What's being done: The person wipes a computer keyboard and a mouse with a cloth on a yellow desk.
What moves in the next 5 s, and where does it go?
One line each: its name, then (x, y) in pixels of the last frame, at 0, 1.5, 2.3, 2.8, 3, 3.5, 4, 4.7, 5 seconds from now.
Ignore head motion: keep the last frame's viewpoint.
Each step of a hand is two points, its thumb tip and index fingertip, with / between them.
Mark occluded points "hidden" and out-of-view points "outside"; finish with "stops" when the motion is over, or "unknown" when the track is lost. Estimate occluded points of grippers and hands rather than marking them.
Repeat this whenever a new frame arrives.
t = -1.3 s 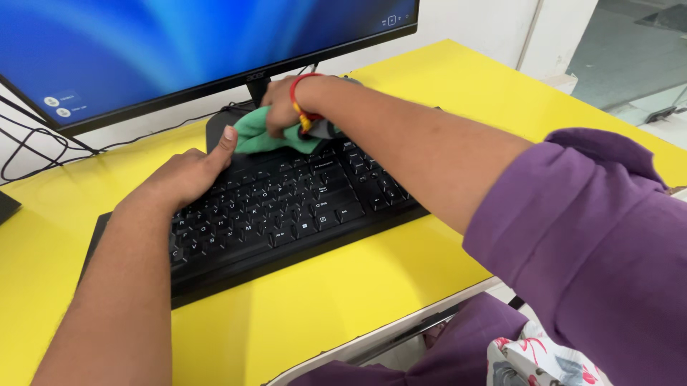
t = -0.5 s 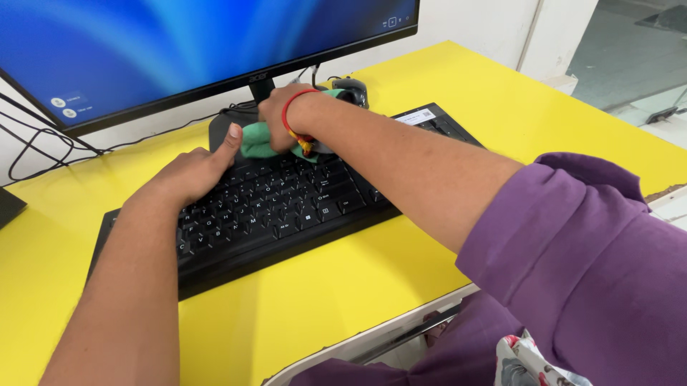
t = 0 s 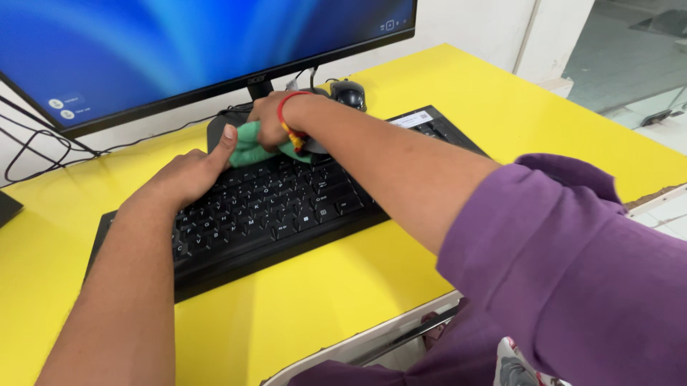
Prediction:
green cleaning cloth: (263, 145) (246, 118) (240, 119) (238, 124) (228, 118) (258, 124) (247, 104) (250, 117) (260, 116)
left hand: (228, 127)/(217, 168) (260, 132)/(223, 98) (247, 136)/(236, 130) (232, 143)/(226, 130) (255, 148)/(237, 138) (239, 150)/(251, 107) (247, 129)/(198, 112) (267, 131)/(241, 115) (212, 149)/(211, 152)
right hand: (274, 148)/(257, 137) (287, 125)/(272, 113) (280, 124)/(276, 120) (286, 126)/(277, 120) (286, 129)/(275, 119) (290, 126)/(280, 101) (287, 136)/(277, 80) (257, 81)/(269, 79) (239, 155)/(245, 112)

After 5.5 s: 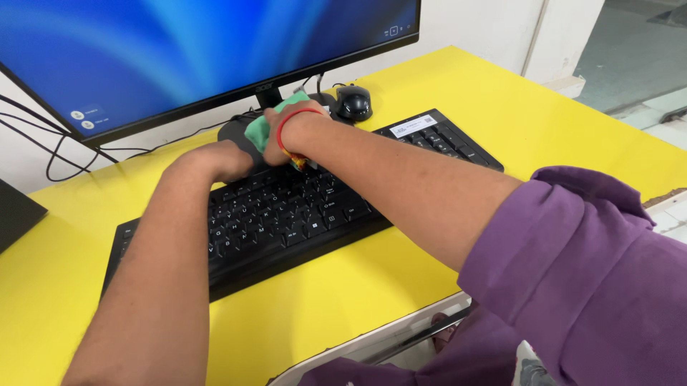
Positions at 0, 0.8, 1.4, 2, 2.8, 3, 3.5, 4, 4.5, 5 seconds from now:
green cleaning cloth: (275, 124) (305, 93) (354, 93) (354, 89) (356, 88) (357, 88) (345, 93) (259, 101) (268, 92) (242, 86)
black computer mouse: (353, 103) (353, 103) (353, 103) (340, 106) (346, 101) (337, 98) (303, 117) (241, 147) (244, 135) (242, 167)
left hand: (238, 169)/(232, 167) (231, 166)/(222, 160) (236, 167)/(221, 160) (344, 119)/(316, 92) (353, 116)/(329, 109) (350, 111)/(325, 101) (297, 119)/(279, 104) (232, 108)/(252, 111) (231, 123)/(245, 118) (237, 76)/(274, 94)
right hand: (278, 157)/(269, 118) (326, 101)/(310, 71) (367, 122)/(369, 77) (359, 118)/(362, 71) (369, 115)/(369, 72) (370, 113)/(370, 74) (354, 104)/(358, 76) (246, 119)/(268, 70) (256, 93)/(274, 61) (233, 82)/(251, 29)

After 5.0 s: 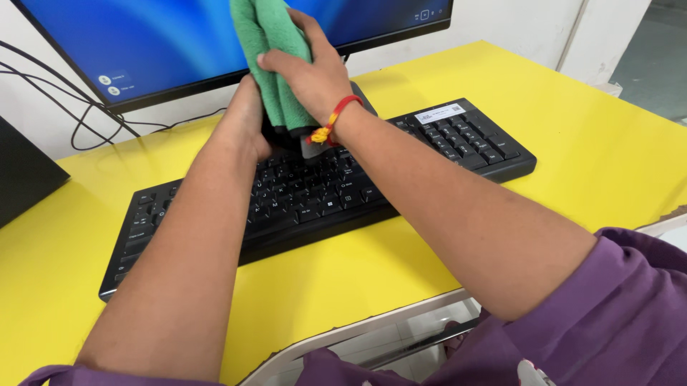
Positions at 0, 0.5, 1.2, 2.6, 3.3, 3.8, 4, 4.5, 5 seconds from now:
green cleaning cloth: (275, 66) (251, 104) (256, 100) (302, 70) (285, 74) (274, 86) (303, 64) (322, 61) (275, 70)
black computer mouse: (275, 129) hidden hidden (281, 110) (280, 111) (280, 111) (280, 112) (281, 80) (244, 75)
left hand: (270, 57)/(304, 78) (229, 83)/(264, 72) (234, 80)/(264, 72) (263, 57)/(273, 67) (250, 56)/(282, 69) (230, 54)/(248, 73) (260, 42)/(267, 59) (266, 43)/(285, 46) (233, 55)/(274, 48)
right hand: (267, 61)/(287, 11) (249, 107)/(273, 58) (249, 96)/(278, 71) (281, 53)/(289, 47) (270, 62)/(307, 47) (260, 78)/(297, 63) (292, 41)/(324, 35) (313, 34)/(351, 12) (257, 80)/(302, 29)

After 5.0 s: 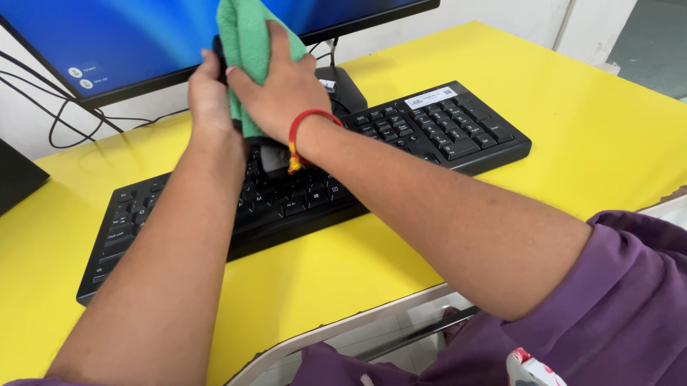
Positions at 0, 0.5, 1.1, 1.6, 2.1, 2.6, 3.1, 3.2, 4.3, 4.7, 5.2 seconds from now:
green cleaning cloth: (251, 59) (261, 62) (261, 68) (260, 64) (282, 57) (295, 54) (278, 68) (296, 53) (276, 40) (272, 45) (262, 51)
black computer mouse: (222, 66) (234, 63) (239, 75) (241, 73) (242, 72) (267, 75) (239, 68) (261, 66) hidden hidden hidden
left hand: (207, 45)/(251, 36) (210, 39)/(253, 40) (225, 53)/(257, 52) (222, 37)/(263, 42) (244, 41)/(244, 55) (270, 58)/(271, 58) (249, 49)/(254, 55) (269, 58)/(266, 58) (179, 15)/(240, 42) (169, 16)/(246, 29) (149, 20)/(211, 27)
right hand: (232, 71)/(278, 14) (247, 56)/(285, 30) (245, 71)/(288, 31) (241, 53)/(273, 41) (260, 39)/(286, 36) (273, 29)/(297, 29) (258, 48)/(288, 44) (280, 24)/(299, 32) (256, 51)/(299, 6) (252, 64)/(292, 14) (239, 77)/(280, 25)

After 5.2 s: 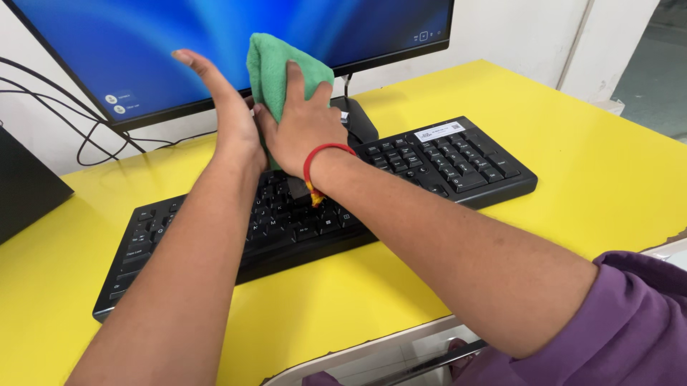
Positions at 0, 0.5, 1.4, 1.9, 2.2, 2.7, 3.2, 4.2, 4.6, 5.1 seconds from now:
green cleaning cloth: (281, 84) (322, 85) (276, 97) (274, 97) (303, 82) (275, 94) (275, 89) (277, 89) (271, 73) (267, 72)
black computer mouse: hidden (274, 118) (255, 118) (277, 119) (290, 119) (248, 96) (230, 85) (246, 99) (247, 94) (246, 102)
left hand: (183, 56)/(234, 60) (266, 75)/(280, 86) (248, 78)/(277, 76) (237, 71)/(258, 87) (275, 69)/(288, 84) (228, 68)/(258, 71) (238, 54)/(237, 87) (233, 79)/(252, 77) (228, 75)/(253, 70) (229, 86)/(253, 81)
right hand: (259, 107)/(300, 61) (327, 50)/(319, 66) (261, 86)/(276, 65) (267, 89)/(284, 72) (296, 65)/(303, 58) (268, 86)/(293, 68) (267, 80)/(287, 61) (269, 78)/(290, 61) (254, 88)/(295, 28) (251, 95)/(291, 33)

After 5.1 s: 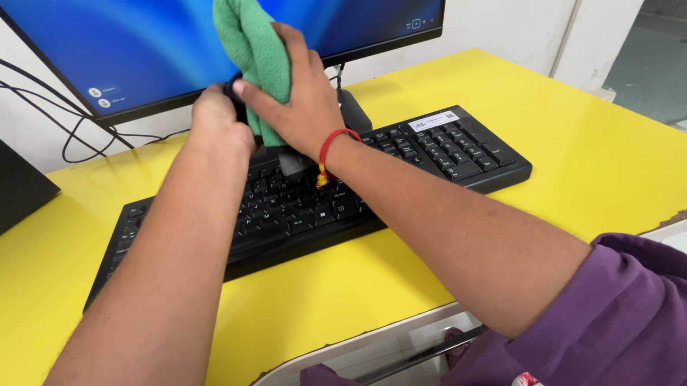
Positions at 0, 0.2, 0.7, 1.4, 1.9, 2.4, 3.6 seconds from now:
green cleaning cloth: (255, 64) (289, 60) (233, 89) (224, 100) (286, 28) (303, 23) (257, 132)
black computer mouse: (236, 96) (250, 94) hidden hidden hidden hidden (369, 161)
left hand: (218, 80)/(243, 75) (227, 77)/(250, 68) (210, 57)/(250, 55) (186, 69)/(221, 68) (336, 74)/(328, 62) (391, 103)/(368, 74) (266, 115)/(242, 131)
right hand: (240, 88)/(279, 23) (268, 52)/(291, 26) (234, 80)/(266, 51) (225, 101)/(242, 62) (280, 38)/outside (305, 46)/outside (279, 164)/(261, 124)

